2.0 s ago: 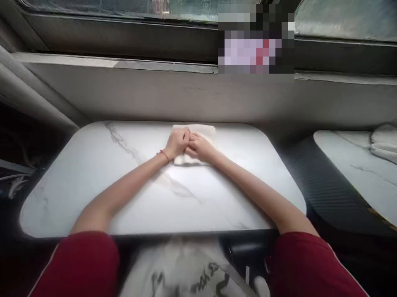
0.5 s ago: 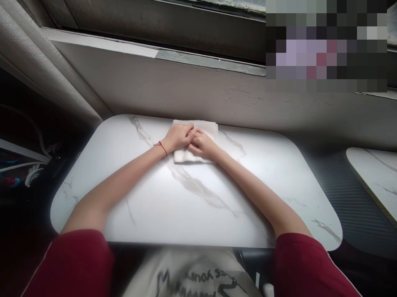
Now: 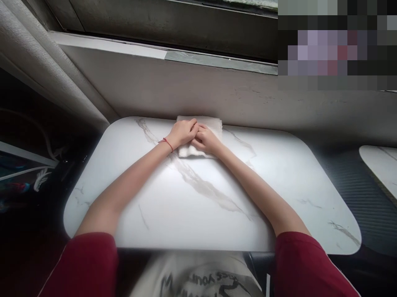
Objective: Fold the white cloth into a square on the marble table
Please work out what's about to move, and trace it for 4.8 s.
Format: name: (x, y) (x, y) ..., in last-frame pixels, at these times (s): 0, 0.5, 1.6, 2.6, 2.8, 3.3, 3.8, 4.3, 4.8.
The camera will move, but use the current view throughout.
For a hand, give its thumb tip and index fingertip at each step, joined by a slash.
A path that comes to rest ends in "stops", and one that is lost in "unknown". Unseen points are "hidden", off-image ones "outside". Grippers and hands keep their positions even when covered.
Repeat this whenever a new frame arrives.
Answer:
folded white cloth: (200, 136) (174, 143) (121, 160) (179, 215) (185, 195) (195, 139) (227, 210) (231, 152) (260, 147)
left hand: (197, 125)/(195, 131) (171, 133)/(165, 135) (125, 162)/(126, 150) (165, 214)/(168, 199) (180, 201)/(179, 190) (189, 145)/(188, 135) (219, 202)/(213, 205) (235, 166)/(229, 158) (266, 159)/(261, 150)
right hand: (191, 139)/(189, 143) (186, 148)/(178, 140) (139, 178)/(132, 169) (179, 208)/(181, 206) (192, 187)/(198, 188) (212, 149)/(208, 138) (232, 186)/(238, 198) (237, 158)/(234, 149) (273, 145)/(266, 143)

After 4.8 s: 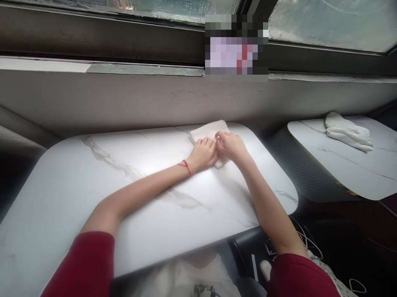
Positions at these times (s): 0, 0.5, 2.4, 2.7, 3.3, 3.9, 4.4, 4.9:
folded white cloth: (212, 143) (239, 190) (228, 149) (205, 135) (203, 169) (187, 191) (177, 159) (174, 152)
left hand: (218, 152)/(214, 145) (246, 195)/(247, 189) (226, 155)/(224, 148) (208, 142)/(203, 138) (217, 173)/(206, 173) (191, 192)/(182, 184) (175, 162)/(171, 155) (168, 154)/(169, 148)
right hand: (220, 139)/(216, 138) (235, 152)/(236, 162) (224, 140)/(226, 143) (212, 141)/(210, 139) (208, 150)/(208, 154) (184, 175)/(188, 178) (188, 168)/(182, 164) (186, 169)/(180, 160)

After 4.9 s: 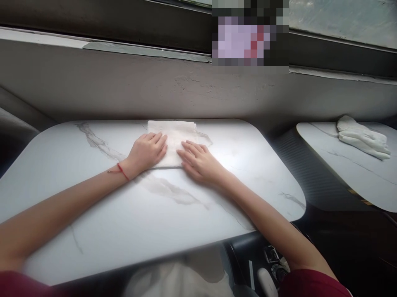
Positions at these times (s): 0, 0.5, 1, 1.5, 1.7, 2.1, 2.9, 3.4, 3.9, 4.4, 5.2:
folded white cloth: (172, 144) (170, 148) (175, 207) (151, 190) (143, 170) (147, 147) (147, 138) (149, 147) (139, 210) (63, 239) (97, 144)
left hand: (165, 145)/(167, 140) (170, 154)/(165, 145) (190, 216)/(171, 205) (164, 196)/(160, 190) (155, 178)/(152, 171) (154, 153)/(148, 147) (150, 145)/(143, 134) (143, 156)/(144, 149) (132, 221)/(133, 191) (71, 253)/(44, 225) (101, 156)/(92, 138)
right hand: (184, 163)/(178, 152) (186, 159)/(182, 156) (183, 189)/(178, 194) (176, 185)/(164, 188) (167, 173)/(157, 173) (153, 145)/(155, 145) (145, 136)/(148, 135) (143, 148)/(144, 149) (130, 223)/(115, 207) (58, 261)/(60, 234) (97, 150)/(93, 140)

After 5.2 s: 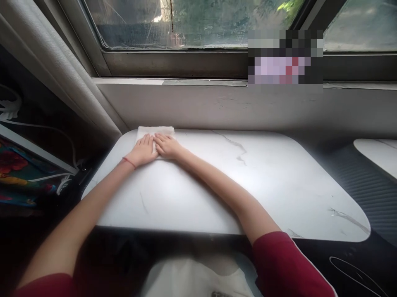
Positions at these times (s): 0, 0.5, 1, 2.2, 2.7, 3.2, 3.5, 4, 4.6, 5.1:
folded white cloth: (155, 143) (171, 186) (190, 168) (203, 144) (242, 190) (234, 182) (231, 155) (240, 143) (239, 143) (263, 167)
left hand: (157, 151)/(151, 138) (170, 183)/(169, 179) (190, 164)/(187, 160) (211, 150)/(214, 144) (249, 215)/(240, 200) (245, 170)/(239, 173) (236, 139)/(232, 143) (242, 126)/(240, 132) (243, 127)/(241, 133) (269, 146)/(267, 152)
right hand: (156, 146)/(153, 139) (173, 177)/(172, 178) (189, 157)/(187, 154) (197, 157)/(192, 152) unknown

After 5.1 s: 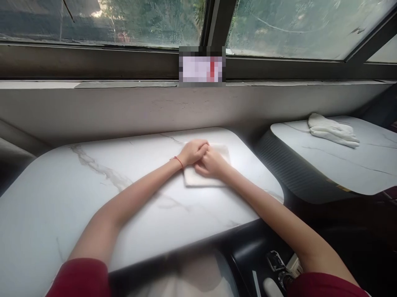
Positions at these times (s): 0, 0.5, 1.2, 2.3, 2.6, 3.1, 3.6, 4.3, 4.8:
folded white cloth: (207, 166) (242, 197) (207, 147) (182, 198) (183, 202) (170, 160) (169, 156) (132, 225) (119, 195)
left hand: (207, 146)/(208, 151) (247, 184)/(246, 182) (201, 146)/(207, 140) (183, 166)/(184, 169) (186, 184)/(185, 176) (163, 147)/(164, 148) (169, 134)/(165, 141) (126, 236)/(126, 200) (115, 205)/(118, 183)
right hand: (194, 164)/(196, 162) (236, 192)/(226, 190) (204, 143)/(201, 145) (175, 178)/(173, 180) (175, 195)/(176, 188) (160, 161)/(160, 153) (161, 155)/(161, 150) (122, 238)/(115, 221) (114, 198)/(111, 191)

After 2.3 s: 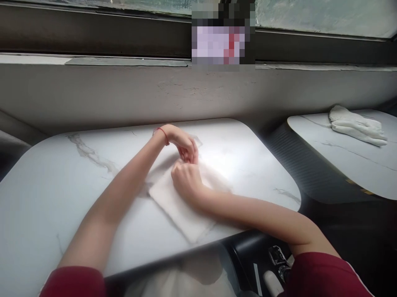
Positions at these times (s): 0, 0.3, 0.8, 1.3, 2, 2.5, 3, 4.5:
folded white cloth: (189, 196) (191, 201) (176, 154) (174, 149) (136, 226) (122, 191) (120, 151) (3, 264)
left hand: (192, 162)/(192, 165) (195, 182)/(194, 173) (169, 139)/(169, 140) (176, 125)/(170, 132) (131, 240)/(129, 199) (117, 203)/(120, 178) (114, 160)/(113, 146) (22, 279)/(35, 267)
right hand: (182, 174)/(179, 176) (182, 193)/(183, 184) (165, 154)/(165, 145) (166, 148)/(166, 142) (126, 238)/(118, 219) (116, 195)/(112, 186) (116, 151)/(118, 151) (44, 271)/(25, 270)

